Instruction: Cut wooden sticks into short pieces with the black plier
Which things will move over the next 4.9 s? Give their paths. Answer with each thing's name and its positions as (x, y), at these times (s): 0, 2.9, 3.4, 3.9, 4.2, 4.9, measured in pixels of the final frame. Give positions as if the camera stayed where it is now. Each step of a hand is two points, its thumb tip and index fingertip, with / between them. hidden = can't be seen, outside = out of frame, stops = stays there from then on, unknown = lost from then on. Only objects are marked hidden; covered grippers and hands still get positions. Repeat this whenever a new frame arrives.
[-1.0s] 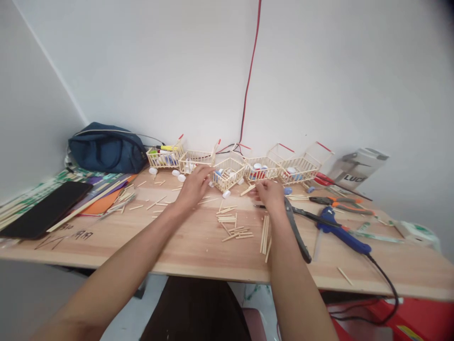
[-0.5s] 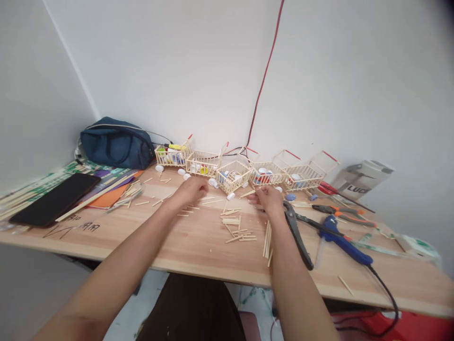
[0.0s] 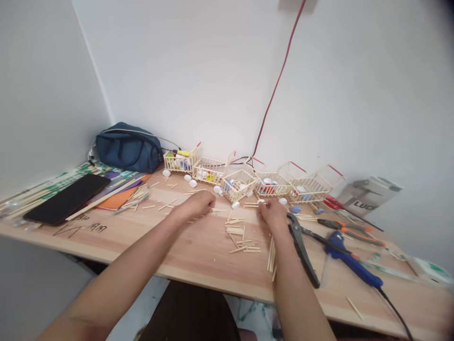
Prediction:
short wooden stick: (251, 204) hidden hidden hidden hidden (228, 199)
right hand: (261, 203)/(260, 209) (241, 199)/(241, 194) (246, 195)/(243, 190) (249, 194)/(248, 182) (242, 194)/(239, 195) (231, 198)/(230, 201)

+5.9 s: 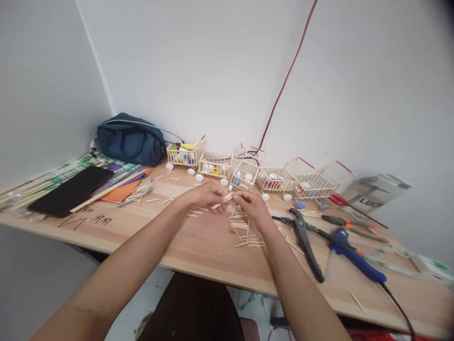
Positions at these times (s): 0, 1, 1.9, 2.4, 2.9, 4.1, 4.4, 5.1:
short wooden stick: (228, 197) (248, 191) (237, 198) (235, 205) (233, 206) (226, 206) (233, 202) (230, 179)
thin wooden stick: hidden hidden (229, 194) (233, 202) (233, 205) (225, 207) (232, 202) (228, 177)
left hand: (231, 204)/(225, 208) (220, 195)/(220, 199) (232, 197)/(232, 199) (239, 198)/(236, 203) (241, 199)/(237, 205) (235, 202)/(230, 208) (231, 202)/(227, 208) (240, 183)/(240, 187)
right hand: (233, 195)/(231, 199) (258, 184)/(255, 188) (247, 190)/(241, 189) (240, 193)/(235, 192) (239, 193)/(235, 194) (237, 196)/(236, 199) (237, 199)/(238, 203) (241, 186)/(238, 191)

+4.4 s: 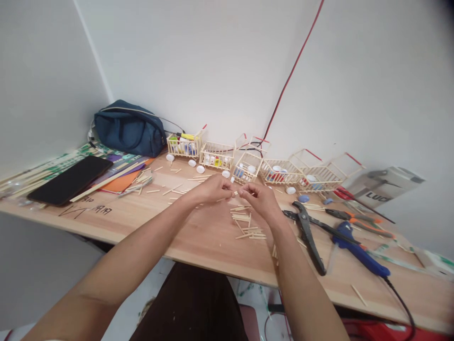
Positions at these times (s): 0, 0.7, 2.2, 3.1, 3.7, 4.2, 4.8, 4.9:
black plier: (309, 235) (309, 235) (309, 235) (307, 229) (327, 206) (255, 167) (214, 167) (212, 168)
short wooden stick: (235, 194) (233, 170) (237, 172) (232, 166) (230, 164) (229, 169) hidden hidden
thin wooden stick: (234, 194) (231, 168) (237, 168) (231, 163) (229, 161) (229, 165) hidden hidden
left hand: (233, 195)/(229, 200) (243, 174)/(243, 179) (244, 174)/(243, 178) (237, 169)/(237, 172) (236, 167)/(235, 172) (236, 166)/(232, 171) (212, 166)/(209, 171) (213, 169)/(212, 173)
right hand: (240, 191)/(240, 196) (244, 178)/(241, 183) (236, 183)/(233, 189) (304, 233)/(314, 236) (335, 216)/(339, 226) (273, 185)/(269, 200) (205, 191)/(206, 171) (204, 190)/(206, 170)

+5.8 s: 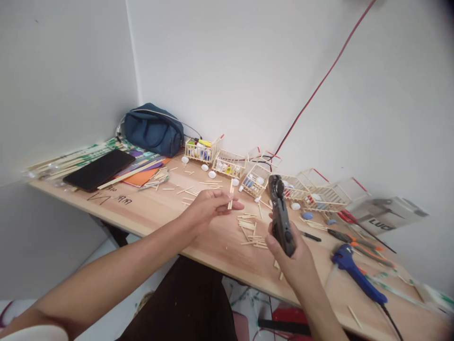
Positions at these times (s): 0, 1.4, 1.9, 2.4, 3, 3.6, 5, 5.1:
black plier: (280, 214) (224, 303) (215, 307) (211, 298) (192, 286) (186, 217) (210, 189) (236, 178)
short wooden stick: (231, 197) (193, 275) (181, 286) (183, 291) (169, 268) (172, 208) (157, 201) (162, 201)
thin wooden stick: (231, 194) (195, 270) (185, 281) (190, 284) (175, 264) (175, 206) (158, 201) (162, 201)
left hand: (238, 195)/(237, 202) (204, 268)/(206, 281) (198, 280)/(197, 292) (197, 289)/(198, 298) (176, 272)/(178, 279) (177, 210)/(182, 213) (162, 200)/(165, 202) (169, 201)/(170, 203)
right hand: (264, 234)/(268, 222) (246, 304)/(220, 302) (241, 311)/(214, 298) (228, 323)/(218, 315) (197, 306)/(202, 307) (192, 229)/(210, 242) (216, 193)/(214, 211) (242, 184)/(234, 199)

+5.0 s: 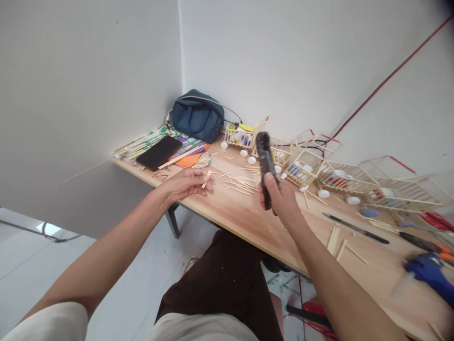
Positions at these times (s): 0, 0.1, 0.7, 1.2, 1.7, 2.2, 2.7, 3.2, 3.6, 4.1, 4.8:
black plier: (267, 168) (296, 158) (384, 170) (380, 170) (357, 163) (340, 162) (325, 163) (322, 162) (316, 163) (313, 167) (301, 166)
short wooden stick: (206, 179) (211, 180) (289, 178) (289, 184) (288, 186) (286, 188) (285, 191) (288, 192) (284, 194) (283, 182) (279, 175)
thin wooden stick: hidden hidden hidden hidden hidden (254, 173) (287, 192) (286, 196) (282, 198) (282, 186) (279, 177)
left hand: (212, 179)/(212, 181) (219, 179)/(218, 182) (292, 196)/(290, 196) (287, 186)/(284, 187) (244, 175)/(246, 177) (243, 177)/(246, 178) (295, 199)/(288, 195) (302, 196)/(296, 195) (300, 199)/(293, 199) (296, 185)/(290, 184) (286, 175)/(280, 178)
right hand: (266, 174)/(260, 193) (297, 166)/(282, 183) (378, 174)/(337, 177) (376, 174)/(334, 177) (351, 171)/(317, 177) (334, 169)/(308, 177) (302, 176)/(297, 180) (299, 179)/(293, 179) (294, 183)/(287, 181) (296, 181)/(286, 181) (283, 181)/(278, 189)

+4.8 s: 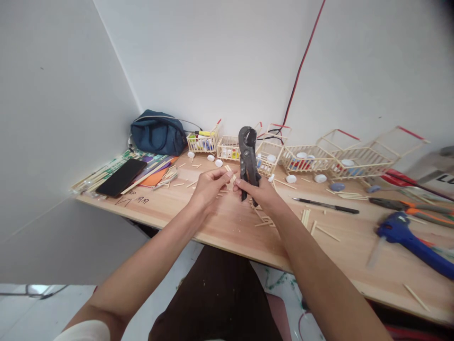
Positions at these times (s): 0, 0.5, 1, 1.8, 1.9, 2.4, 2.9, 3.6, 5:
black plier: (248, 161) (246, 163) (243, 167) (228, 181) (227, 182) (221, 188) (216, 186) (214, 186) (243, 159)
short wooden stick: (231, 174) (230, 176) (233, 181) (208, 178) (204, 175) (199, 182) (198, 185) (198, 189) (234, 191)
thin wooden stick: (232, 176) (231, 177) (233, 182) (209, 175) (206, 172) (201, 180) (199, 183) (199, 186) (234, 188)
left hand: (236, 173)/(235, 177) (223, 174)/(232, 166) (225, 184)/(234, 180) (213, 183)/(215, 185) (210, 180)/(210, 183) (205, 185)/(207, 185) (203, 188)/(206, 187) (204, 189)/(205, 190) (240, 192)/(240, 194)
right hand: (234, 179)/(236, 188) (232, 182)/(236, 187) (231, 186)/(236, 190) (236, 182)/(230, 206) (234, 183)/(229, 208) (227, 189)/(224, 209) (220, 193)/(224, 207) (221, 196)/(225, 206) (233, 182)/(239, 183)

